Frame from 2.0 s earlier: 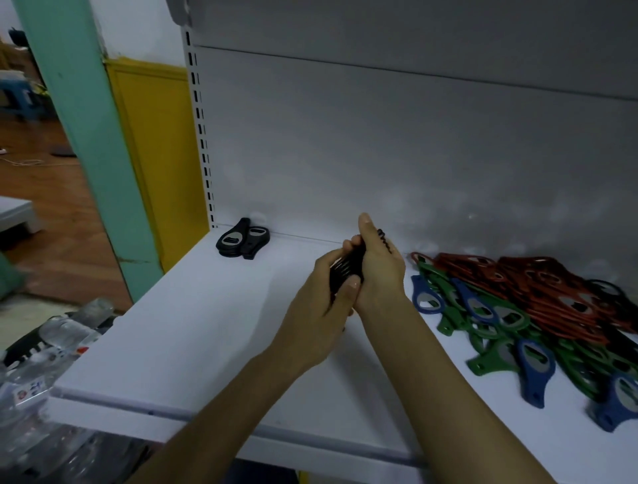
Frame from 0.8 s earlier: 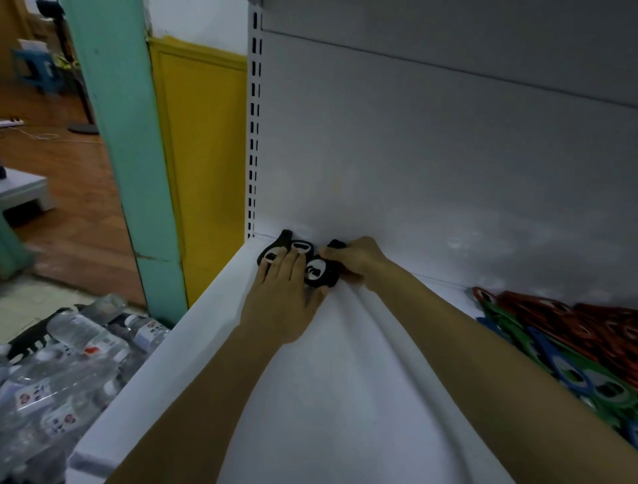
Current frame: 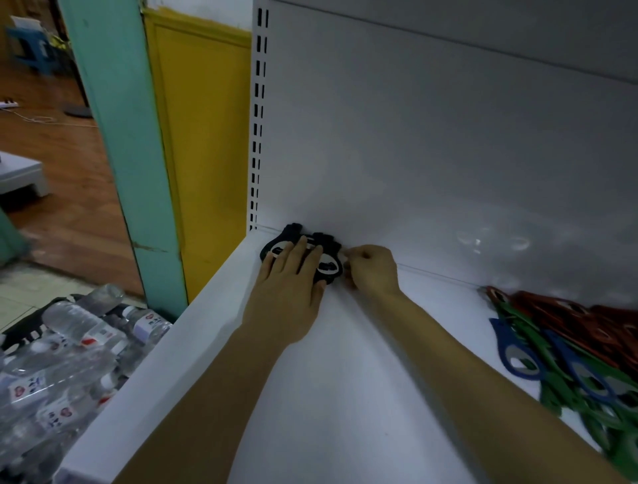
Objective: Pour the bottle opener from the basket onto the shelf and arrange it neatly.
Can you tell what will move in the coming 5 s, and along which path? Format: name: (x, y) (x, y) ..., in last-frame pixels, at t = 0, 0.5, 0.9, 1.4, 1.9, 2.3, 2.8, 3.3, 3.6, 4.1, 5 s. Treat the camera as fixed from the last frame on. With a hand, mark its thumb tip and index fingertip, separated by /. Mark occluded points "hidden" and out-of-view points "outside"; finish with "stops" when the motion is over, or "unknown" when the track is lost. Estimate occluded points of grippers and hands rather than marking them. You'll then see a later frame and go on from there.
stack of black bottle openers: (327, 259) (325, 256) (331, 260) (376, 288) hidden hidden hidden hidden hidden hidden hidden
left hand: (321, 275)/(318, 237) (317, 284)/(324, 271) (323, 284)/(328, 259) outside outside outside outside outside outside outside outside
right hand: (351, 258)/(343, 263) (338, 267)/(338, 245) (357, 269)/(347, 251) outside outside outside outside outside outside outside outside

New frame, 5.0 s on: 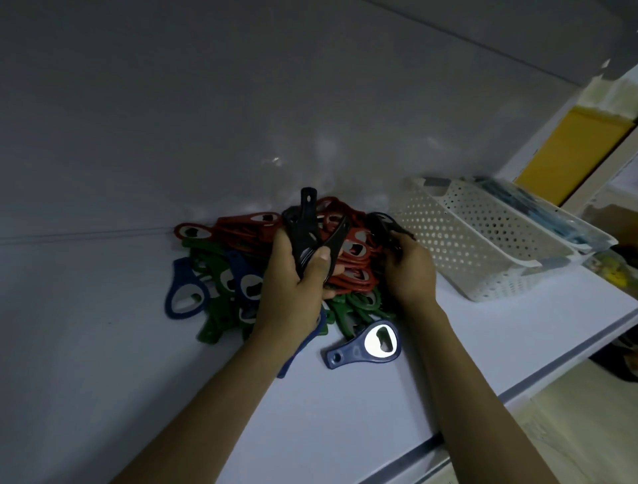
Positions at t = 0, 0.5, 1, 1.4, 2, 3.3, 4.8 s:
stack of black bottle openers: (309, 234) (292, 243) (317, 246) (323, 235) (311, 235) (292, 230) (283, 233)
left hand: (323, 247)/(314, 218) (293, 238)/(297, 228) (331, 263)/(320, 224) (327, 267)/(327, 220) (327, 250)/(327, 253) (313, 241)/(307, 228) (307, 227)/(306, 222)
right hand: (390, 251)/(385, 230) (409, 222)/(394, 231) (356, 232)/(354, 222) (322, 216)/(312, 197) (400, 238)/(405, 232) (324, 238)/(313, 233) (314, 263)/(308, 248)

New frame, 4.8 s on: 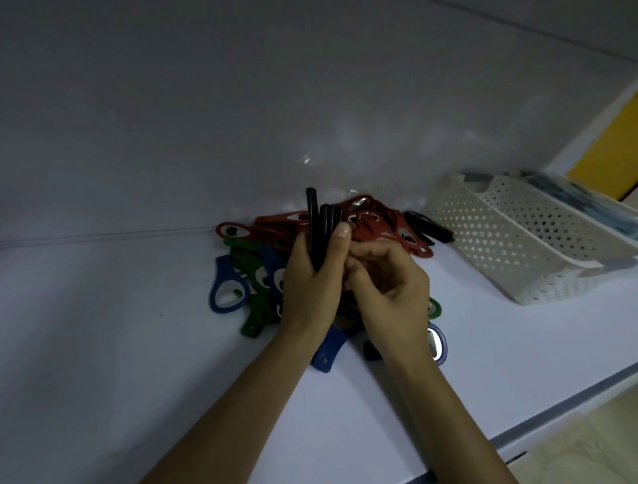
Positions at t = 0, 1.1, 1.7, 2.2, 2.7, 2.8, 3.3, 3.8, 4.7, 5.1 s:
stack of black bottle openers: (322, 232) (103, 280) outside outside outside outside outside outside stops
left hand: (346, 225)/(344, 220) (35, 275)/(110, 245) outside outside outside outside outside outside (29, 308)/(10, 237) (364, 293)/(358, 246)
right hand: (352, 262)/(346, 246) (24, 250)/outside outside outside outside outside (8, 292)/outside outside (78, 215)/(88, 189) (394, 256)/(385, 248)

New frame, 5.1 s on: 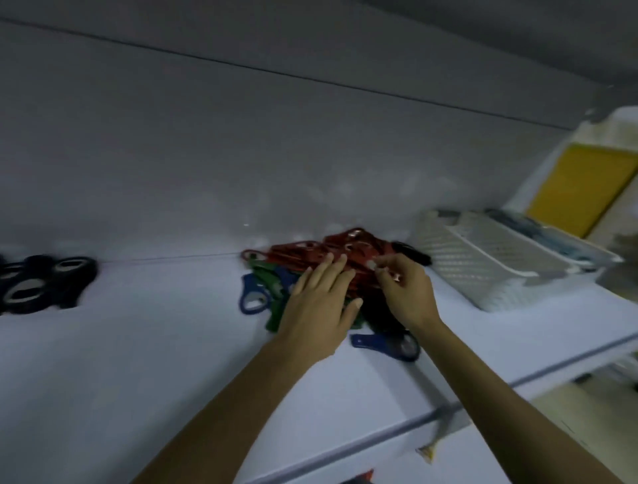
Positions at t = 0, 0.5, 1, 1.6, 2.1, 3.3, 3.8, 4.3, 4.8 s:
stack of black bottle openers: (412, 253) (400, 251) (397, 255) (402, 266) (408, 249) (333, 264) (305, 247) (303, 236) (305, 249)
left hand: (359, 294)/(353, 262) (361, 296)/(358, 284) (361, 297)/(357, 287) (358, 300)/(356, 283) (353, 292)/(351, 263) (326, 276)/(321, 236) (306, 253)/(314, 265) (307, 242)/(311, 232) (316, 251)/(317, 237)
right hand: (381, 270)/(374, 264) (401, 255)/(405, 240) (403, 260)/(402, 249) (409, 272)/(410, 271) (405, 264)/(403, 261) (340, 242)/(320, 252) (338, 280)/(345, 268) (356, 252)/(359, 259) (364, 258)/(362, 245)

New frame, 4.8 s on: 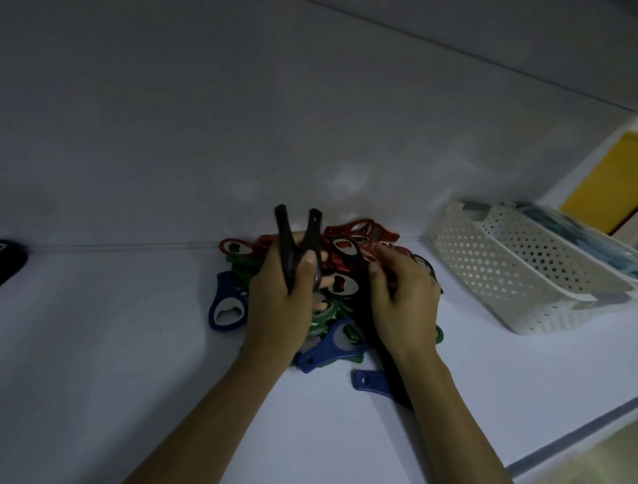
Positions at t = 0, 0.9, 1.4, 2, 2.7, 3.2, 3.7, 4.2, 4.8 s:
stack of black bottle openers: (298, 250) (298, 254) (296, 266) (302, 275) (301, 270) (298, 269) (300, 271) (302, 266) (299, 265)
left hand: (312, 253)/(315, 234) (315, 253)/(320, 245) (310, 264)/(320, 253) (295, 245)/(319, 253) (322, 274)/(331, 273) (313, 270)/(320, 258) (302, 258)/(315, 254) (313, 277)/(314, 258) (321, 274)/(318, 254)
right hand: (374, 263)/(372, 244) (373, 246)/(360, 252) (345, 286)/(355, 275) (338, 286)/(326, 268) (425, 274)/(419, 267) (415, 250)/(406, 244) (338, 279)/(321, 266) (317, 284)/(356, 229) (317, 280)/(344, 225)

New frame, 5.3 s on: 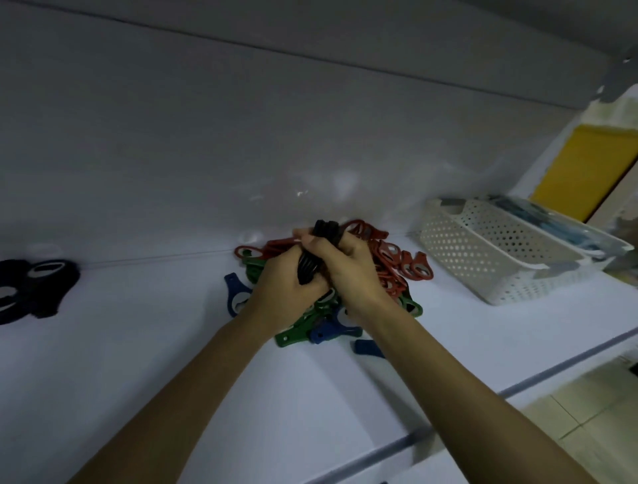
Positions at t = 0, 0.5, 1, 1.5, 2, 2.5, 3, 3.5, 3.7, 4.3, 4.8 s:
stack of black bottle openers: (317, 250) (158, 277) (69, 279) (92, 280) (95, 284) (89, 284) (82, 284) stops
black bottle opener: hidden hidden hidden hidden hidden hidden hidden (415, 289) (421, 291) (372, 275) hidden
left hand: (326, 268)/(329, 253) (129, 263)/(169, 249) (63, 298)/(91, 283) (86, 315)/(24, 267) (79, 313)/(22, 268) (99, 313)/(79, 258) (410, 333)/(405, 285) (396, 325)/(387, 301) (397, 325)/(385, 303) (358, 284)/(362, 255) (323, 287)/(309, 273)
right hand: (305, 238)/(299, 236) (119, 261)/(125, 255) (21, 270)/(52, 258) (76, 276)/(96, 277) (88, 267)/(114, 275) (144, 275)/(154, 276) (419, 289)/(410, 284) (428, 297)/(418, 291) (434, 293)/(435, 298) (394, 266)/(375, 267) (355, 281)/(358, 266)

